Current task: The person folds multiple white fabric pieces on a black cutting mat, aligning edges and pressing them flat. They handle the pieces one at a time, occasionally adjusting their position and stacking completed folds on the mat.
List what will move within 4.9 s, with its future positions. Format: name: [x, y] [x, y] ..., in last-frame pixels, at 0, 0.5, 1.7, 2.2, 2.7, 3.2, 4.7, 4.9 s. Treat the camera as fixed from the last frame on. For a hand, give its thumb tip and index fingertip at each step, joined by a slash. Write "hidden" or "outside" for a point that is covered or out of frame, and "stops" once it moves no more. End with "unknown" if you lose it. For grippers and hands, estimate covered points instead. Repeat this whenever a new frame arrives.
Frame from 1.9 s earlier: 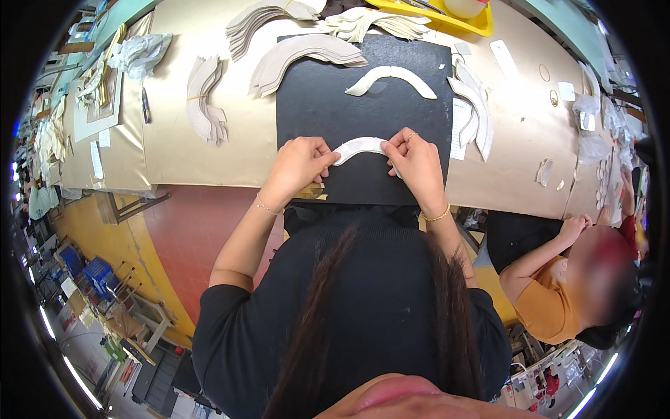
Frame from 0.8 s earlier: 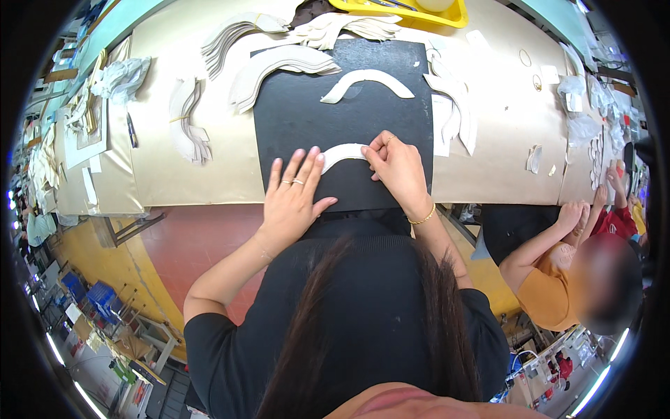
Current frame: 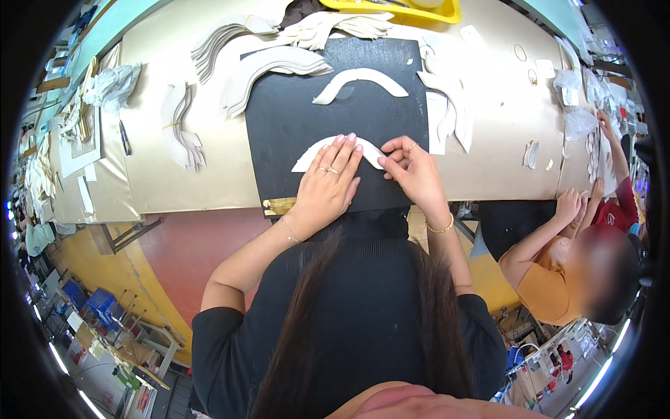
white and beige layered curved fabric piece: [341, 141] [340, 142] [345, 148] [447, 92] stops
white curved fabric piece: [361, 73] [361, 73] [361, 73] [350, 83] [363, 119] [342, 128] [357, 109] [356, 103]
left hand: [354, 180]/[360, 146] [359, 180]/[371, 152] [296, 104]/[288, 83] [331, 106]/[329, 105] [336, 147]/[335, 144] [305, 144]/[302, 149] [264, 147]/[262, 146] [253, 116]/[254, 115]
right hand: [380, 158]/[384, 151] [380, 160]/[392, 154] [364, 155]/[370, 145] [467, 116]/[481, 110] [389, 110]/[398, 116] [466, 98]/[473, 107] [339, 106]/[339, 96] [344, 102]/[346, 94]

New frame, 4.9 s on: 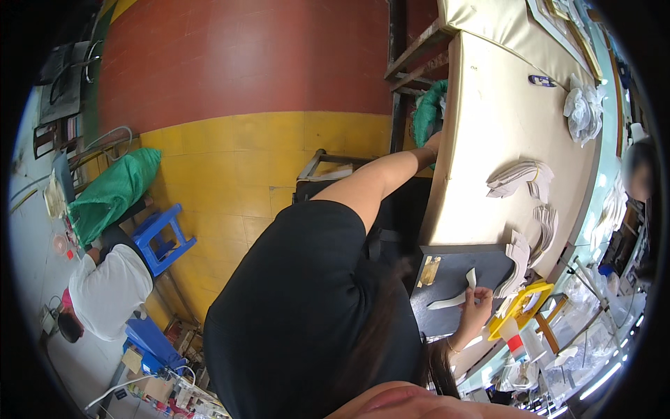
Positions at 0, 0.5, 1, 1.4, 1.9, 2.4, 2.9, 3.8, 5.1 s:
white curved fabric piece: [466, 295] [479, 303] [462, 295] [445, 310] [467, 310] stops
thin white curved fabric piece: hidden hidden hidden [445, 301] [456, 315] [466, 327] [458, 317] [445, 289] [444, 288]
beige curved fabric piece: [520, 257] [520, 257] [520, 257] [519, 253] [471, 298] [440, 291] [444, 292] [440, 289] hidden
left hand: [453, 153]/[450, 150] [430, 169]/[434, 158] [465, 249]/[458, 239] [514, 253]/[523, 252] [471, 303]/[473, 299] [440, 303]/[460, 306] [432, 292]/[465, 281] [448, 279]/[439, 270] [446, 275]/[436, 265]
right hand: [469, 288]/[474, 292] [492, 309]/[492, 303] [458, 298]/[471, 296] [435, 309]/[447, 307] [466, 312]/[466, 308] [471, 334]/[473, 331] [454, 325]/[458, 320] [441, 302]/[435, 301] [438, 302]/[434, 302]

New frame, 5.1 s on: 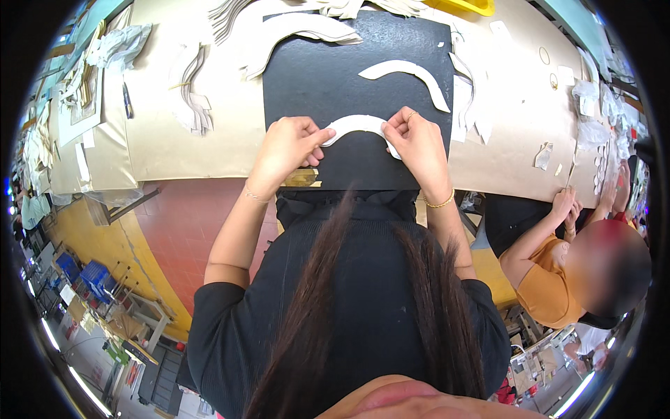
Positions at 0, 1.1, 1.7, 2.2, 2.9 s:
left hand: [331, 131]/[319, 145] [370, 165]/[381, 132] [376, 165]/[391, 139] [357, 155]/[358, 118] [350, 157]/[353, 121]
right hand: [386, 126]/[391, 128] [400, 147]/[406, 142] [403, 149]/[412, 149] [374, 154]/[378, 116] [386, 147]/[398, 118]

